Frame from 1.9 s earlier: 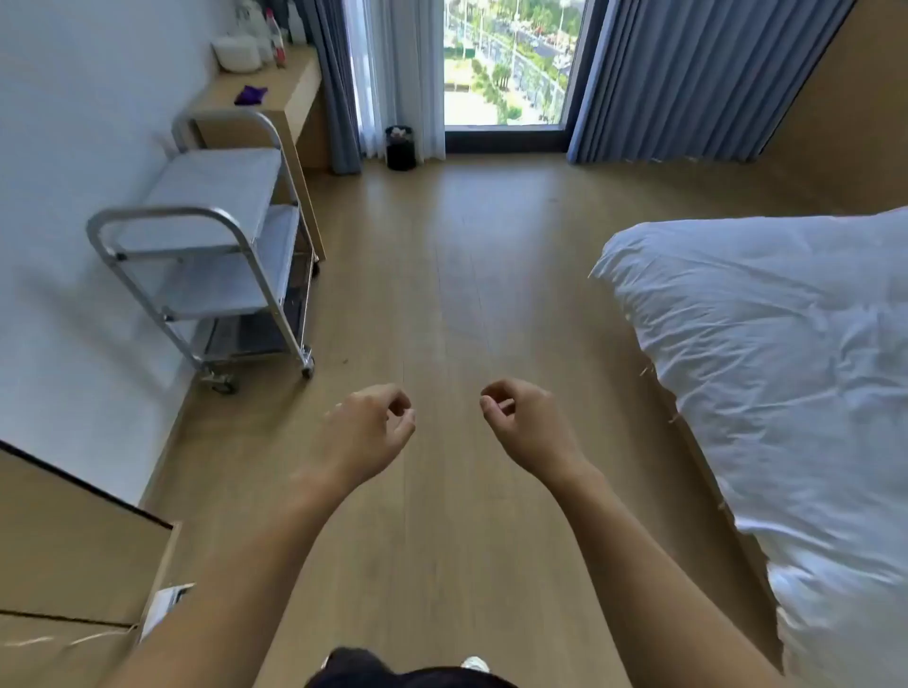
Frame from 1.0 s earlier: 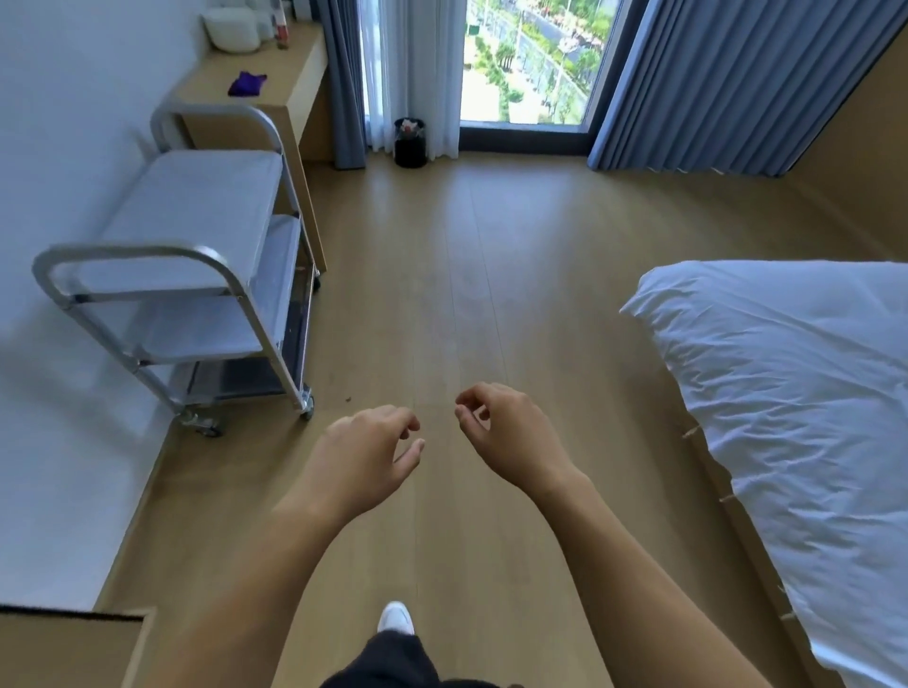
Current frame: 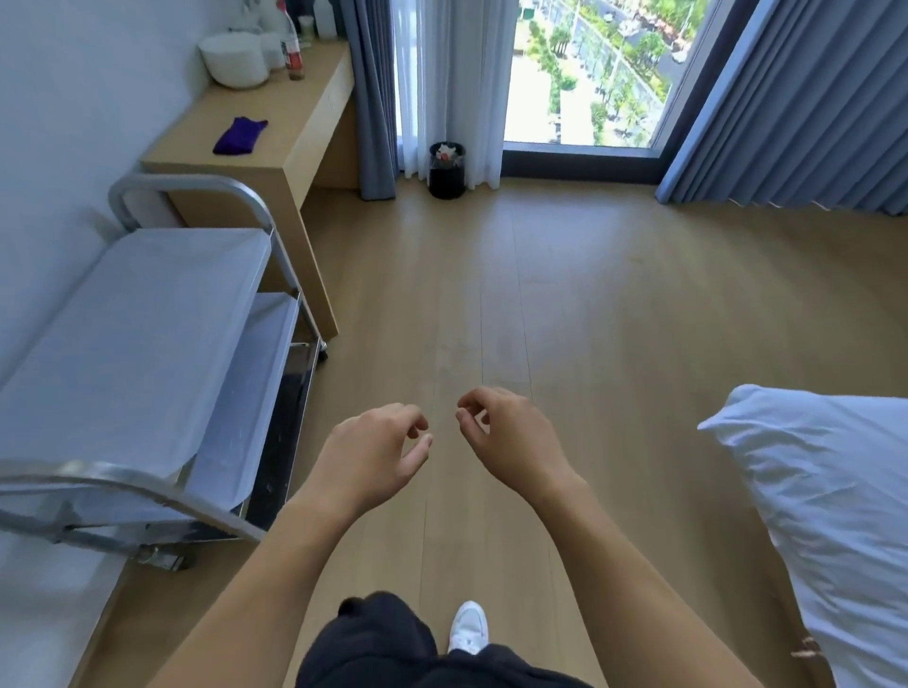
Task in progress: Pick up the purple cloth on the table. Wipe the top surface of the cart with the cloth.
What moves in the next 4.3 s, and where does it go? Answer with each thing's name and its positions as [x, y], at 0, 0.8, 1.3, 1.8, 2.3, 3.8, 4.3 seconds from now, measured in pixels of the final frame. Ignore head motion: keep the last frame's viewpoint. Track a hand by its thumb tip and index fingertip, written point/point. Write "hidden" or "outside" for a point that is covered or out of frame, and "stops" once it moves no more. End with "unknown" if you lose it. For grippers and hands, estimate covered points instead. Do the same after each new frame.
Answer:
left hand: [430, 432]/[426, 426] [406, 191]/[401, 201] [395, 129]/[391, 137] [371, 92]/[369, 101] [285, 77]/[287, 82] [250, 129]/[254, 135] [263, 162]/[266, 170]
right hand: [461, 410]/[460, 411] [422, 188]/[426, 194] [410, 130]/[412, 136] [388, 89]/[389, 96] [296, 63]/[297, 69] [249, 129]/[235, 126] [246, 147]/[230, 143]

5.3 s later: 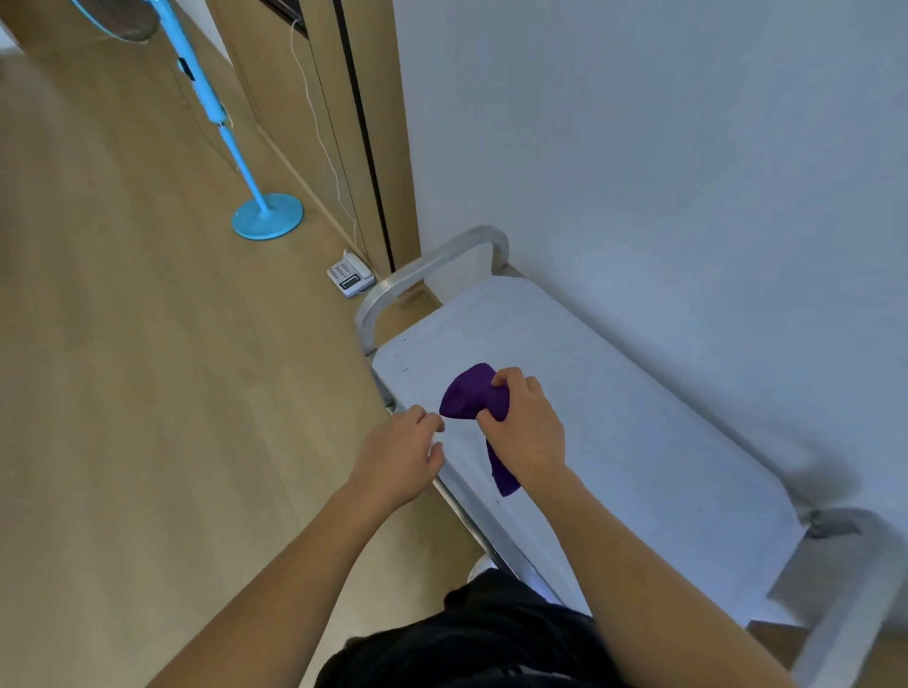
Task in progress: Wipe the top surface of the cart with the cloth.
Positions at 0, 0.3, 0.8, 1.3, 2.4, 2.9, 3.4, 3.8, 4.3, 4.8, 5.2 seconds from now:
purple cloth: [482, 409] [476, 379] [480, 384] [440, 382] [425, 367] [428, 374] [439, 365] [426, 379] [459, 395] [509, 340] [495, 352]
left hand: [441, 436]/[443, 419] [436, 401]/[441, 382] [406, 386]/[423, 375] [374, 394]/[402, 386] [362, 386]/[390, 376] [364, 386]/[391, 375] [361, 387]/[391, 373] [363, 386]/[388, 377] [407, 384]/[426, 377] [431, 364]/[454, 351] [433, 379]/[461, 341]
right hand: [488, 411]/[495, 386] [482, 382]/[489, 360] [477, 395]/[487, 378] [415, 386]/[428, 373] [408, 378]/[417, 362] [406, 382]/[421, 366] [425, 369]/[436, 358] [413, 385]/[423, 371] [444, 400]/[456, 386] [500, 346]/[503, 333] [479, 365]/[484, 347]

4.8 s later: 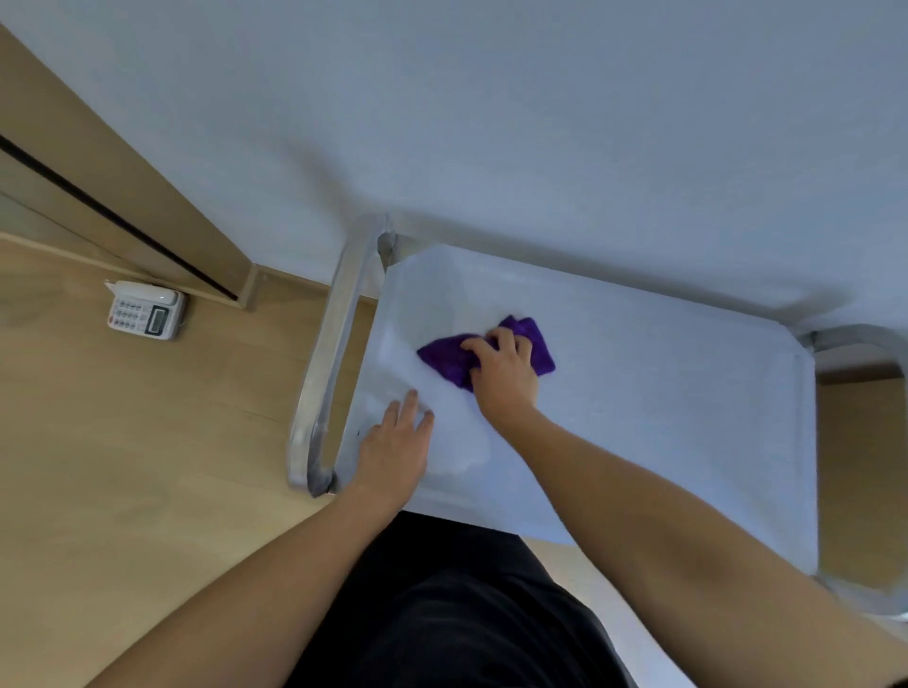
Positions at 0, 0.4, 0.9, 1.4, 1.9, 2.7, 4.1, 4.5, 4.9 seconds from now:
purple cloth: [487, 352] [480, 377] [458, 335] [441, 287] [449, 270] [463, 414] [682, 495] [712, 519] [775, 536]
left hand: [419, 443]/[429, 404] [431, 454]/[426, 384] [426, 447]/[425, 384] [426, 449]/[423, 383] [413, 442]/[421, 391] [397, 480]/[403, 453] [618, 537]/[632, 497] [619, 542]/[634, 500] [612, 541]/[634, 501]
right hand: [480, 365]/[469, 343] [473, 404]/[462, 377] [449, 356]/[443, 331] [435, 309]/[426, 282] [441, 279]/[435, 259] [451, 425]/[452, 400] [675, 511]/[673, 482] [690, 527]/[700, 499] [759, 540]/[768, 516]

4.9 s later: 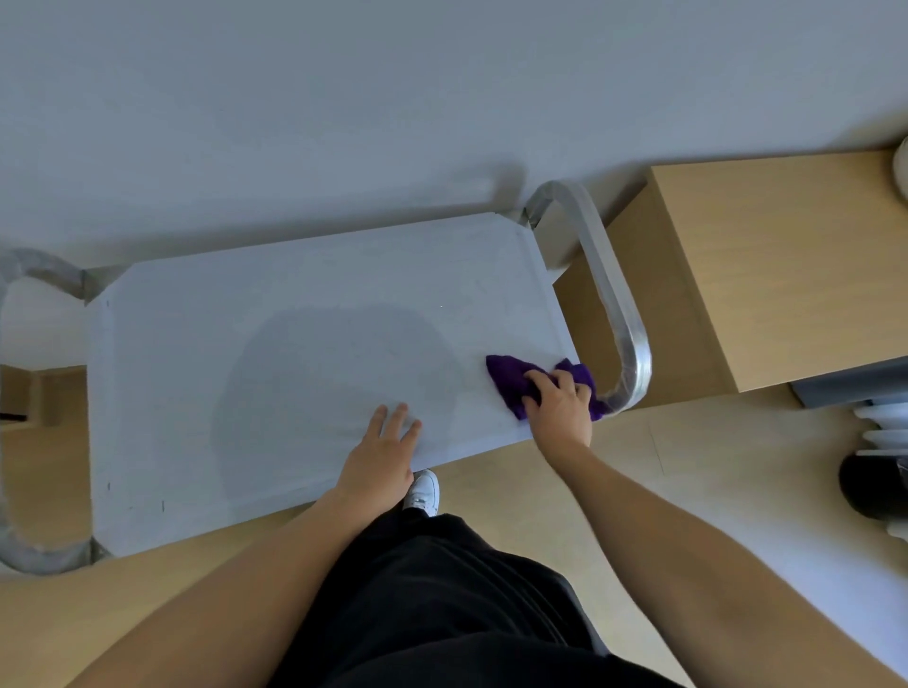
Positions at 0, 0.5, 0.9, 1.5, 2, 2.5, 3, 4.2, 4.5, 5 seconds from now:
purple cloth: [543, 386] [463, 421] [482, 355] [478, 313] [456, 311] [446, 281] [420, 273] [474, 270] [485, 315] [502, 313]
left hand: [407, 459]/[418, 415] [395, 451]/[416, 415] [409, 423]/[424, 392] [447, 401]/[448, 368] [441, 401]/[446, 367] [446, 403]/[445, 366] [444, 404]/[445, 368] [444, 407]/[444, 369] [442, 409]/[445, 370] [434, 408]/[443, 367]
right hand: [532, 396]/[535, 374] [452, 433]/[450, 408] [476, 365]/[470, 344] [477, 318]/[467, 301] [465, 318]/[445, 304] [444, 296]/[436, 280] [425, 291]/[409, 282] [478, 291]/[475, 248] [488, 345]/[481, 308] [508, 337]/[499, 305]

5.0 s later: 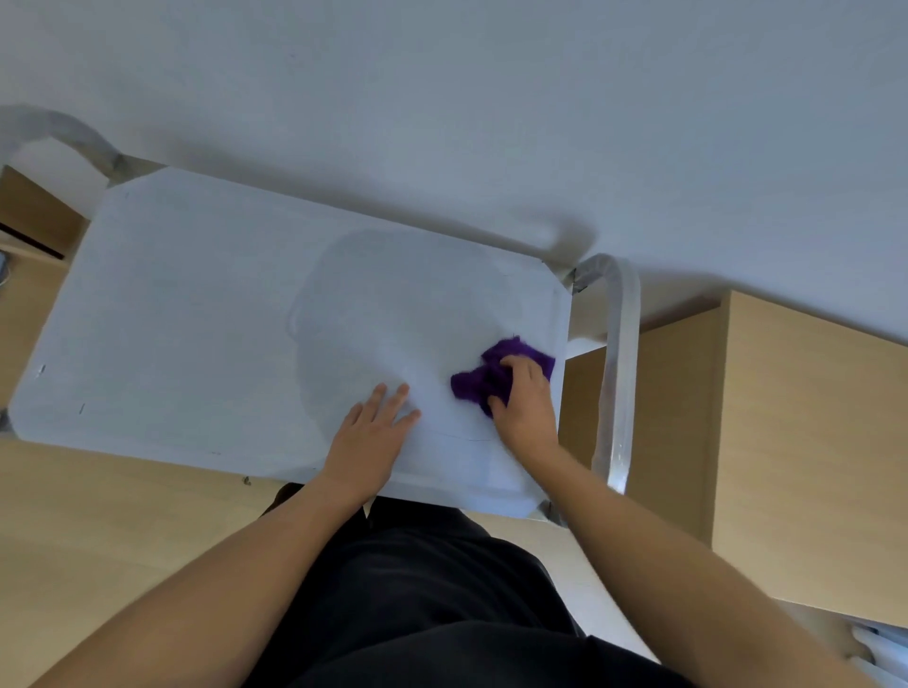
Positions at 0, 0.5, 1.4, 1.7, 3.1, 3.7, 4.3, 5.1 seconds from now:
purple cloth: [502, 373] [501, 333] [346, 353] [384, 336] [359, 305] [458, 305] [466, 285] [224, 267]
left hand: [387, 437]/[416, 400] [384, 440]/[415, 399] [253, 392]/[277, 361] [220, 388]/[253, 355] [216, 397]/[246, 357] [252, 374]/[277, 340] stops
right hand: [496, 400]/[503, 363] [494, 353]/[506, 320] [341, 376]/[346, 337] [359, 351]/[386, 329] [352, 324]/[371, 292] [447, 315]/[473, 295] [453, 292]/[483, 279] [227, 295]/[215, 259]

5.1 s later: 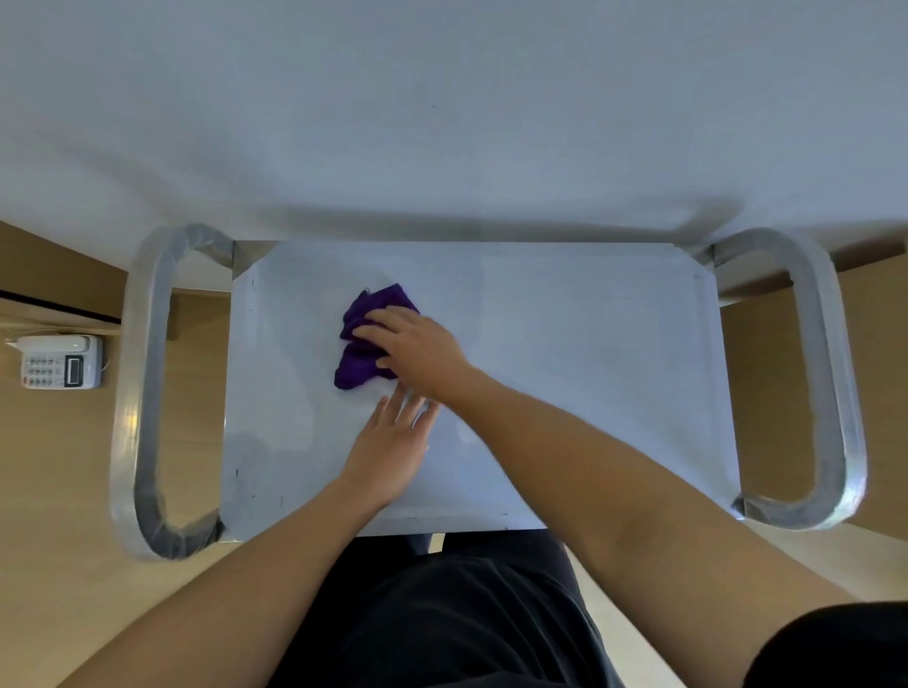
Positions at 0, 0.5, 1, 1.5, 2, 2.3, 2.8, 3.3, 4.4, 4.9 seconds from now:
purple cloth: [373, 333] [439, 320] [636, 349] [678, 295] [671, 273] [583, 315] [685, 321] [693, 440] [668, 478] [573, 489]
left hand: [424, 436]/[430, 392] [423, 434]/[433, 392] [518, 439]/[529, 390] [552, 438]/[559, 395] [547, 437]/[561, 395] [548, 438]/[562, 395] [547, 442]/[561, 401] [556, 453]/[559, 406] [468, 523]/[471, 477] [388, 544]/[398, 502]
right hand: [383, 361]/[362, 327] [437, 348]/[438, 313] [627, 369]/[644, 340] [669, 312]/[676, 282] [662, 293]/[672, 261] [593, 333]/[583, 297] [685, 339]/[688, 304] [689, 463]/[701, 428] [662, 498]/[678, 466] [558, 507]/[576, 474]

